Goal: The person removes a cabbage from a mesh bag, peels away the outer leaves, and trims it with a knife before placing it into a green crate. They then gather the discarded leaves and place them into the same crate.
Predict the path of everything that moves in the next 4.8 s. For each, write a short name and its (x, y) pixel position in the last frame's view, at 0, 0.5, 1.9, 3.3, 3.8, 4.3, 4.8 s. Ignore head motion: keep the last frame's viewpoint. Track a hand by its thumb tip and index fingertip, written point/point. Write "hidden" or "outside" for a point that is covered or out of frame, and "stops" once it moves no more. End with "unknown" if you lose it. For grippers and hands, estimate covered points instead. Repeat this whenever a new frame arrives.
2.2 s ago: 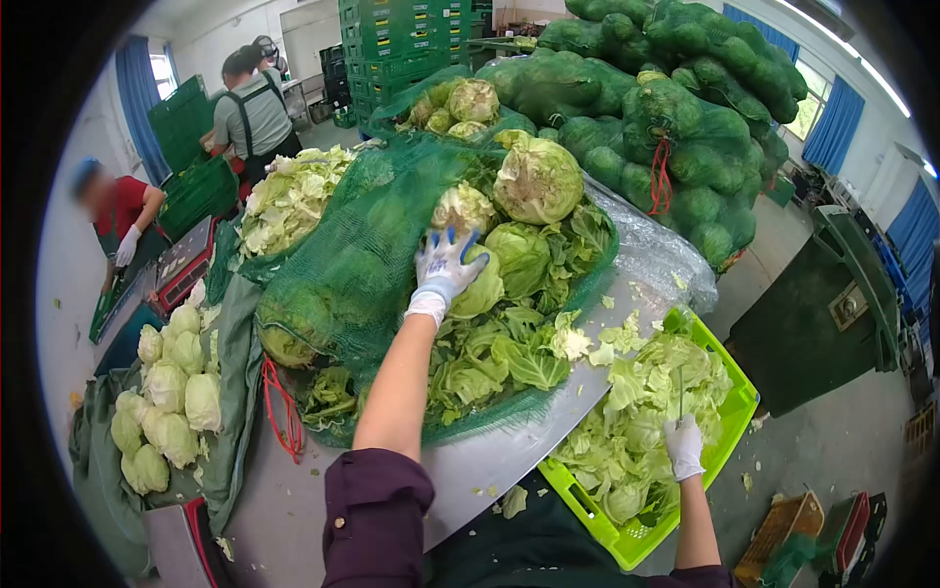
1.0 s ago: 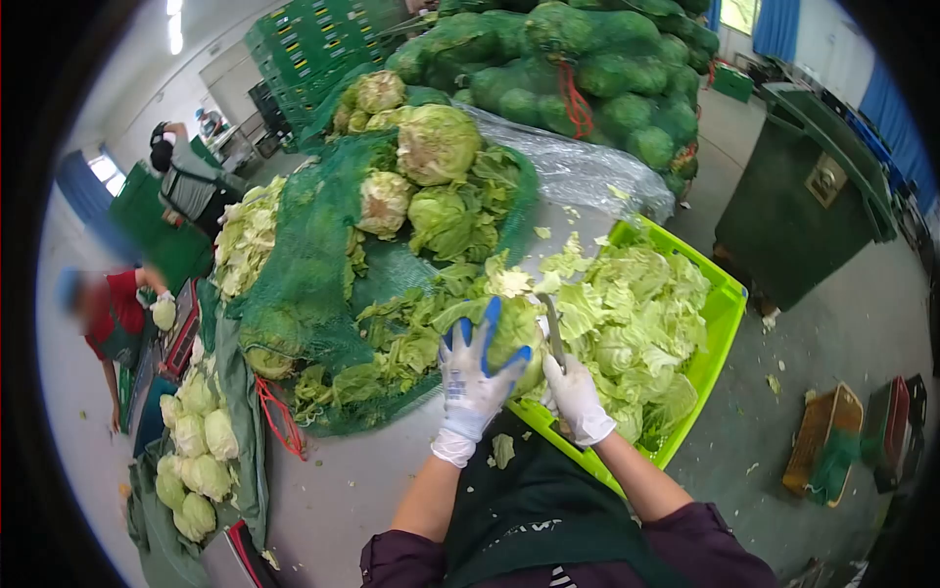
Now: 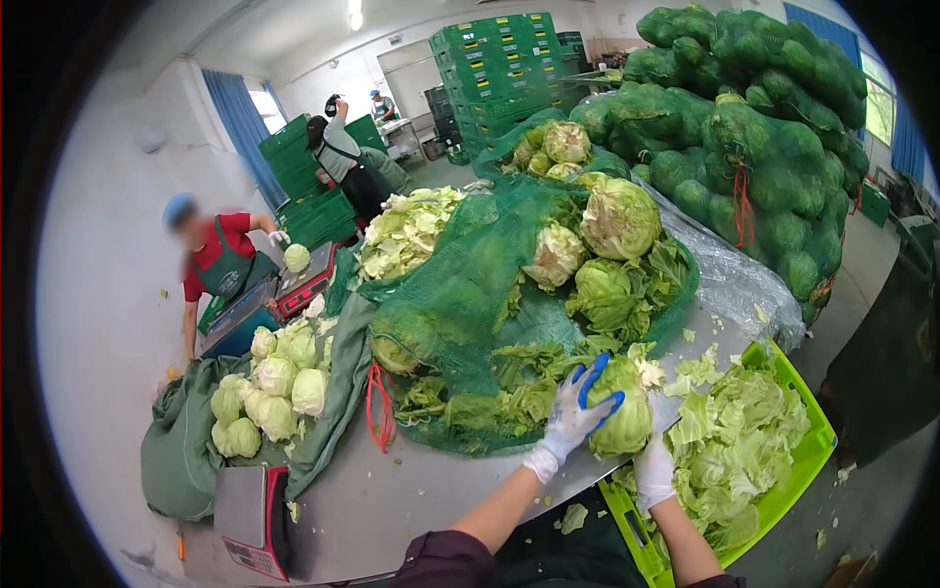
pale green cabbage: (617, 407) (657, 434) (598, 409) (658, 408) (649, 432) (629, 427) (602, 420)
curved knife: hidden hidden (653, 395) hidden hidden hidden (672, 407)
left hand: (617, 400)/(602, 359) (667, 446)/(662, 391) (566, 423)/(566, 375) (662, 431)/(661, 379) (644, 454)/(638, 405) (626, 423)/(611, 378) (591, 423)/(575, 385)
right hand: (644, 449)/(649, 437) (668, 480)/(665, 473) (634, 414)/(635, 421) (672, 420)/(693, 398) (692, 398)/(690, 410) (707, 415)/(724, 415) (650, 425)/(659, 422)

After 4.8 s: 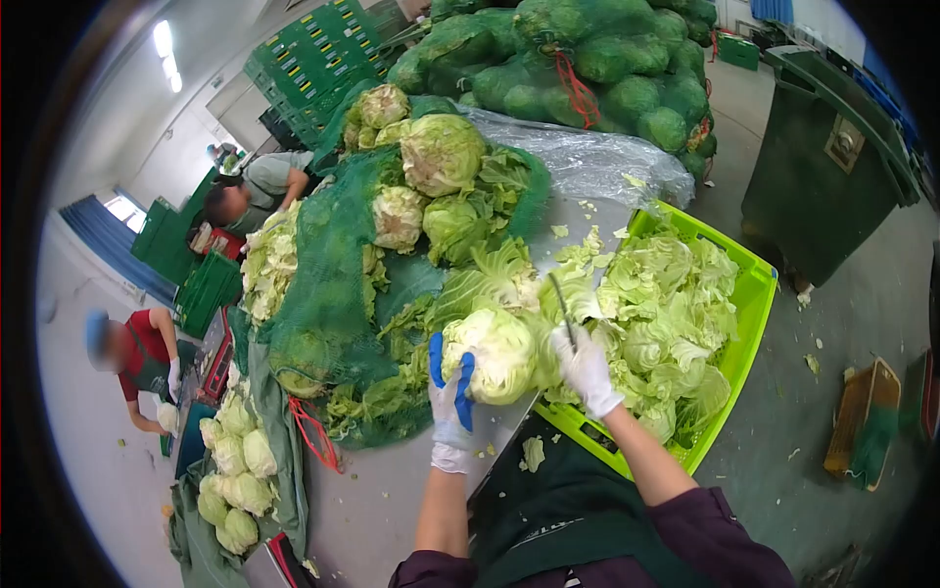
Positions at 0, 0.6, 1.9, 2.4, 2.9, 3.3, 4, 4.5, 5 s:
pale green cabbage: (489, 356) (532, 347) (529, 358) (526, 359) (526, 355) (520, 353) (515, 360) (518, 318) (515, 344)
curved knife: (562, 310) hidden (592, 283) (556, 318) hidden hidden (588, 303) (578, 296) (568, 289)
left hand: (476, 364)/(449, 333) (522, 343)/(502, 308) (525, 362)/(493, 330) (521, 341)/(505, 306) (512, 333)/(487, 312) (516, 335)/(492, 320) (494, 354)/(473, 335) (501, 293)/(501, 275) (518, 327)/(511, 296)
right hand: (545, 338)/(559, 330) (568, 348)/(573, 318) (579, 308)/(591, 304) (544, 363)/(550, 334) (602, 335)/(623, 313) (555, 354)/(576, 336) (568, 325)/(574, 340) (606, 276)/(617, 276) (553, 338)/(567, 314)

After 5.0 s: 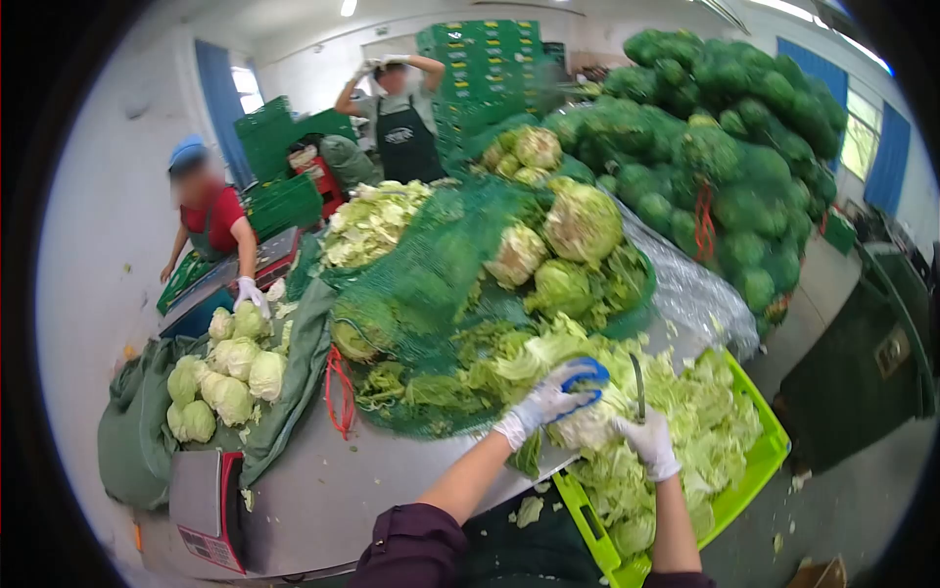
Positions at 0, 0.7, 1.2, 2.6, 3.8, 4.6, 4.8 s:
pale green cabbage: (585, 412) (593, 421) (597, 425) (571, 433) (571, 424) (564, 432) (566, 434)
curved knife: (639, 388) hidden hidden (688, 396) hidden (673, 398) (580, 447)
left hand: (596, 400)/(600, 372) (595, 425)/(591, 372) (603, 435)/(580, 383) (564, 446)/(558, 380) (561, 432)/(548, 383) (520, 421)/(553, 407) (522, 420)/(562, 412)
right hand: (611, 422)/(626, 408) (601, 423)/(625, 401) (659, 404)/(670, 410) (668, 410)/(693, 397) (636, 442)/(639, 441) (655, 418)/(685, 392) (593, 472)/(620, 415)

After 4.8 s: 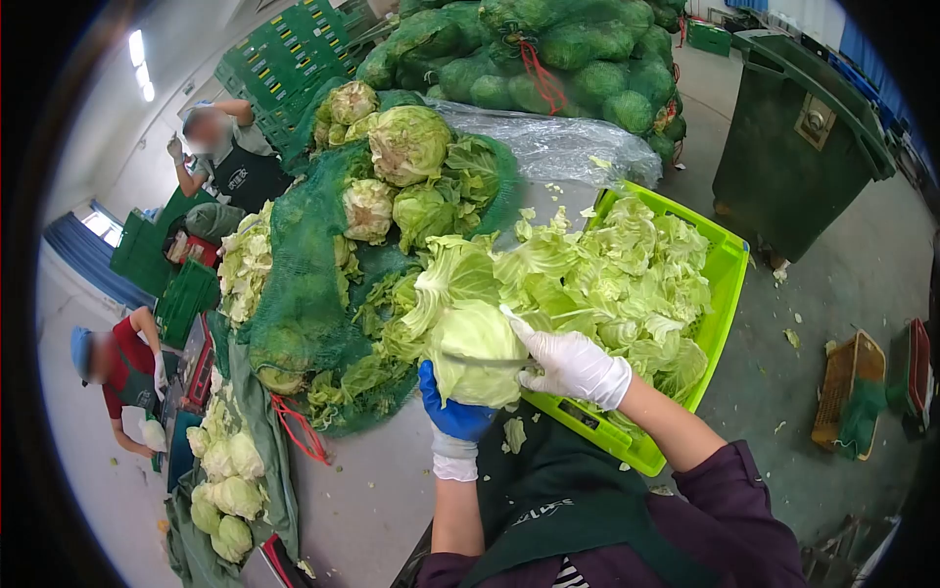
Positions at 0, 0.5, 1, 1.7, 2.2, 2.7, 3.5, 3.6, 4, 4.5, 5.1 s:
pale green cabbage: (476, 354) (480, 373) (458, 391) (419, 393) (219, 467) (192, 471) hidden hidden hidden hidden hidden
curved knife: (492, 362) (594, 247) (465, 317) hidden hidden hidden hidden hidden hidden hidden hidden
bunch of loose cabbage leaves: (467, 276) (467, 276) (467, 276) (467, 276) (467, 276) (467, 276) (467, 276) (489, 292) (538, 275) (587, 284) (611, 321)
left hand: (424, 366)/(461, 335) (423, 381)/(438, 346) (446, 409)/(407, 361) (386, 415)/(379, 386) (209, 494)/(208, 465) (187, 493)/(189, 484) (523, 395)/(506, 351) (544, 366)/(532, 323) (499, 277)/(476, 242) (636, 290)/(622, 248) (680, 367)/(688, 329)
right hand: (523, 378)/(513, 308) (585, 283)/(607, 252) (476, 373)/(482, 366) (613, 265)/(625, 236) (585, 300)/(591, 282) (596, 279)/(604, 265) (650, 320)/(669, 300) (649, 315)/(676, 292) (710, 294)/(744, 289) (712, 305)/(724, 310) (712, 300)/(721, 310)

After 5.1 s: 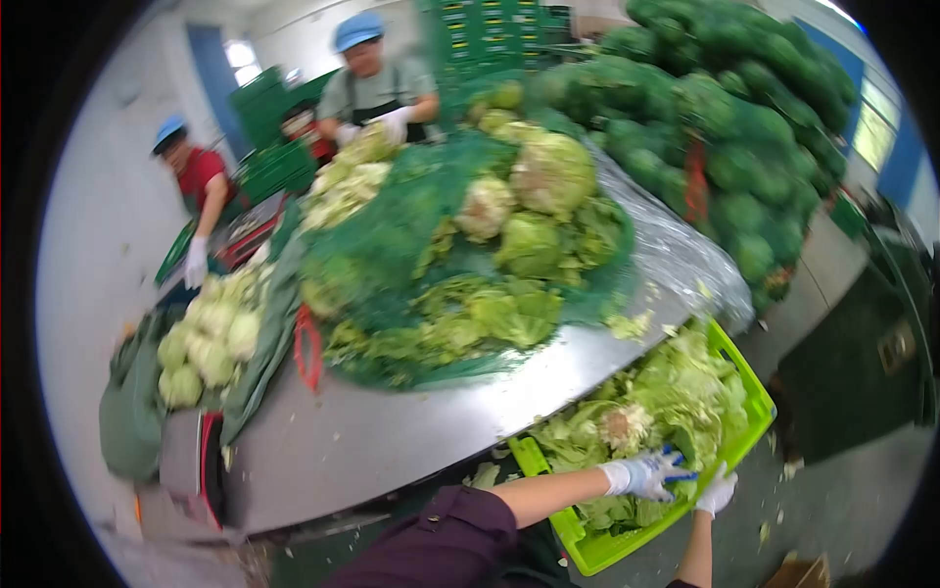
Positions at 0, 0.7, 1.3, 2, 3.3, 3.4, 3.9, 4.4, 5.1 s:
curved knife: hidden hidden hidden hidden (425, 322) (414, 328) (384, 343) (358, 357) hidden
large green cabbage: (336, 285) (336, 285) (336, 285) (336, 285) (358, 355) (356, 365) (358, 377) (357, 407) (537, 383)
green mesh bag: (404, 243) (402, 245) (404, 283) (400, 264) (366, 234) stops
left hand: (665, 504)/(691, 475) (407, 366)/(399, 366) (348, 483)/(341, 477) (367, 393)/(362, 349) (366, 388)/(361, 370) (349, 423)/(344, 398) (329, 416)/(302, 379) (315, 433)/(298, 401) (505, 378)/(512, 338)
right hand: (724, 462)/(725, 474) (513, 373)/(529, 312) (457, 438)/(459, 424) (455, 402)/(467, 386) (425, 356)/(431, 351) (413, 361)/(420, 359) (376, 370)/(386, 377) (361, 386)/(376, 396) (553, 410)/(560, 407)

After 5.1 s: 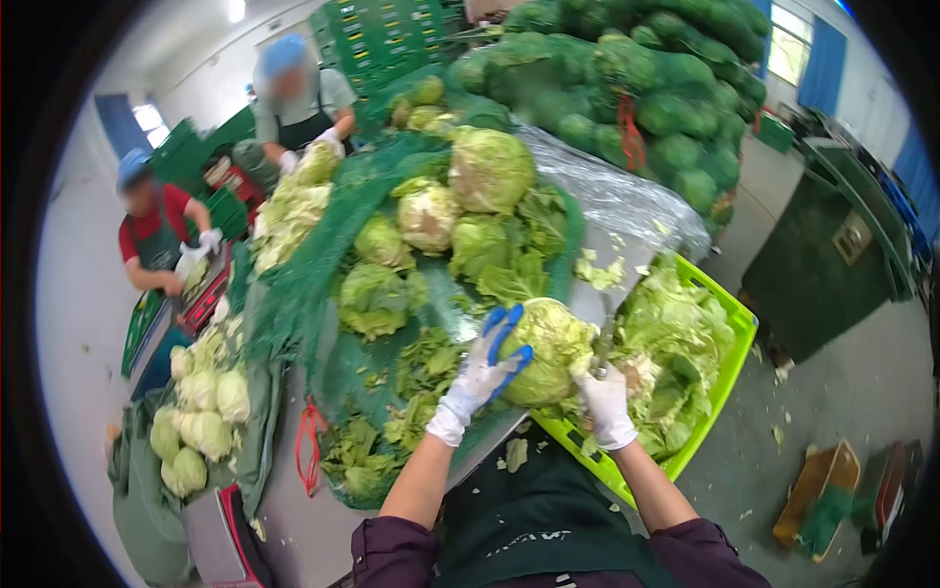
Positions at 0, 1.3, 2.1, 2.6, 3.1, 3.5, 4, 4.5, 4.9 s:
curved knife: hidden hidden hidden hidden hidden hidden (579, 336) (608, 283) hidden
large green cabbage: (540, 353) (529, 328) (544, 350) (553, 345) (545, 341) (559, 337) (531, 352) (555, 336) (576, 340)
left hand: (521, 353)/(514, 314) (510, 292)/(507, 275) (539, 334)/(528, 303) (549, 316)/(535, 292) (527, 290)/(533, 280) (586, 315)/(573, 279) (523, 349)/(513, 305) (534, 315)/(526, 278) (569, 334)/(555, 289)
right hand: (572, 369)/(575, 366) (571, 373)/(579, 370) (586, 390)/(587, 386) (588, 384)/(590, 377) (587, 384)/(593, 373) (593, 380)/(595, 374) (566, 368)/(565, 369) (595, 315)/(620, 287) (642, 311)/(666, 301)

